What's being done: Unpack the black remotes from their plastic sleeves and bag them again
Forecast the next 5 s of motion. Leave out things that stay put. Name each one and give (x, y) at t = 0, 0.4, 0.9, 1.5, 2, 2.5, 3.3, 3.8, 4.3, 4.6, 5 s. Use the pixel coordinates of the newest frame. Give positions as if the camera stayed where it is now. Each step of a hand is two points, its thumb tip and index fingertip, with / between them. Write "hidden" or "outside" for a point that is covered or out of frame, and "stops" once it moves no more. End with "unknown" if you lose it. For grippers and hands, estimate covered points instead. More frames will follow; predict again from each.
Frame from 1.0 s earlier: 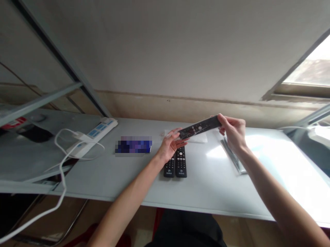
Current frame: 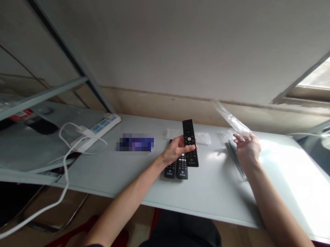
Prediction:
black remote control: (190, 143) (196, 152) (194, 160) (192, 162) stops
clear plastic sleeve: (210, 128) (206, 132) (202, 134) (199, 134) (201, 132) (195, 131) (192, 135) (189, 135) (191, 137) stops
black remote control: (235, 158) (235, 158) (235, 158) (235, 158) (235, 158) (235, 158) (235, 158) (235, 158) (235, 158) (241, 158) (244, 159)
clear plastic sleeve: (233, 153) (233, 153) (233, 153) (233, 153) (233, 153) (233, 153) (233, 153) (233, 153) (233, 153) (239, 154) (241, 155)
left hand: (196, 147)/(195, 141) (199, 152)/(196, 135) (195, 157)/(198, 153) (198, 159)/(199, 153) (194, 156)/(196, 153) (191, 148)/(196, 148) (179, 138)/(181, 133) (175, 138)/(178, 138) (175, 138)/(179, 136) (176, 136)/(180, 133) (180, 138)/(187, 138)

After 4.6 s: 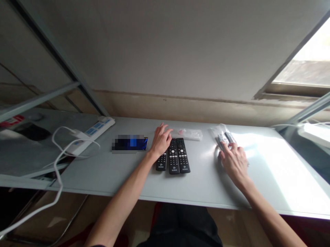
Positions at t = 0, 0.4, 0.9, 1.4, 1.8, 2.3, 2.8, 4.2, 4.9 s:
black remote control: (223, 147) (224, 147) (190, 138) (182, 130) (185, 129) (185, 116) (171, 120) (167, 123) (199, 147)
clear plastic sleeve: (221, 143) (222, 144) (183, 130) (176, 128) (181, 128) (186, 117) (213, 102) (186, 133) (186, 133)
left hand: (169, 134)/(173, 131) (173, 136)/(179, 135) (189, 130)/(193, 126) (181, 130)/(182, 126) (175, 127)/(173, 127) (170, 124)/(171, 125) (167, 122)/(165, 126) (173, 127)/(173, 124) (183, 141)/(176, 147)
right hand: (222, 150)/(221, 142) (226, 149)/(225, 153) (194, 142)/(190, 141) (200, 131)/(198, 138) (204, 129)/(202, 138) (202, 102)/(205, 112) (242, 89)/(236, 95) (195, 134)/(192, 134) (195, 139)/(201, 145)

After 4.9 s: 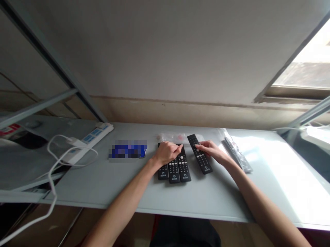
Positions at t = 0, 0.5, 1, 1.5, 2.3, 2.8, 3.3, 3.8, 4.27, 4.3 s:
black remote control: (200, 154) (199, 164) stops
left hand: (183, 147)/(175, 155) (175, 141)/(165, 151) (173, 139)/(164, 150) (172, 140)/(162, 151) (171, 140)/(162, 151) (172, 140)/(162, 151) (170, 137)/(162, 149) (171, 139)/(164, 140) (165, 143)/(169, 138) (165, 143)/(169, 140)
right hand: (195, 145)/(202, 151) (193, 154)/(205, 160) (202, 143)/(208, 155) (198, 148)/(202, 157) (204, 145)/(202, 146) (204, 147)/(200, 147) (208, 151)/(200, 150) (208, 151)/(203, 153) stops

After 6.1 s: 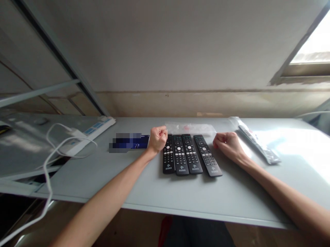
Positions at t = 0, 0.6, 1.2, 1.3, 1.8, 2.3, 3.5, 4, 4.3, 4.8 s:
black remote control: (259, 144) (259, 144) (257, 130) (258, 123) (196, 120) (195, 129) (189, 117) (183, 119) (182, 121) (174, 116)
clear plastic sleeve: (255, 141) (255, 141) (253, 127) (254, 119) (188, 118) (189, 127) (186, 117) (198, 104) (218, 105) (203, 123)
left hand: (165, 138)/(161, 140) (168, 139)/(164, 141) (169, 141)/(166, 143) (170, 141)/(167, 143) (174, 125)/(174, 127) (176, 126)/(178, 128) (172, 123)/(171, 121) (172, 123)/(173, 124) (172, 122)/(170, 123) (176, 127)/(175, 121)

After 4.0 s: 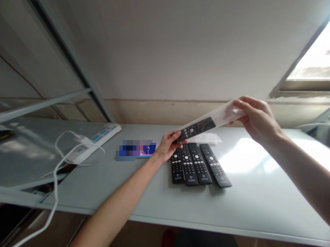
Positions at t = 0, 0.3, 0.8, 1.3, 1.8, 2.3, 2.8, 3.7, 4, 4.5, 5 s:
black remote control: (193, 130) (192, 131) (186, 126) (180, 126) (177, 127) (187, 127) (212, 142) (229, 166) (228, 167) (230, 171) (230, 173)
clear plastic sleeve: (214, 119) (229, 119) (209, 133) (197, 136) stops
left hand: (182, 133)/(182, 133) (181, 132)/(178, 132) (185, 137)/(184, 131) (182, 135)/(178, 128) (179, 134)/(174, 129) (189, 136)/(187, 128) (208, 157)/(206, 146) (189, 152)/(182, 156) (190, 153)/(182, 156) (191, 147)/(183, 153) (191, 147)/(194, 148)
right hand: (233, 102)/(233, 108) (252, 104)/(254, 109) (228, 128)/(231, 128) (219, 130)/(220, 126) (214, 139)/(208, 138) (212, 138)/(206, 134) (217, 135)/(215, 147) (219, 151)/(237, 163) (218, 152)/(234, 164) (209, 149)/(222, 156) (211, 149)/(205, 148)

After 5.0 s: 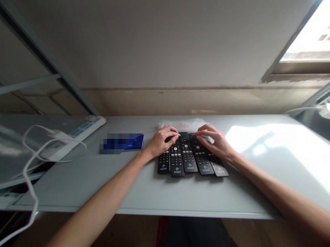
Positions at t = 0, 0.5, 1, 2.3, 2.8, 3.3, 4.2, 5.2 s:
left hand: (178, 137)/(181, 138) (180, 143)/(184, 140) (177, 139)/(172, 140) (170, 135)/(162, 142) stops
right hand: (198, 138)/(193, 137) (193, 144)/(187, 139) (193, 140)/(187, 138) (202, 130)/(198, 142) (203, 129)/(199, 140) (203, 129)/(200, 141) (198, 133)/(193, 122) (198, 136)/(192, 129)

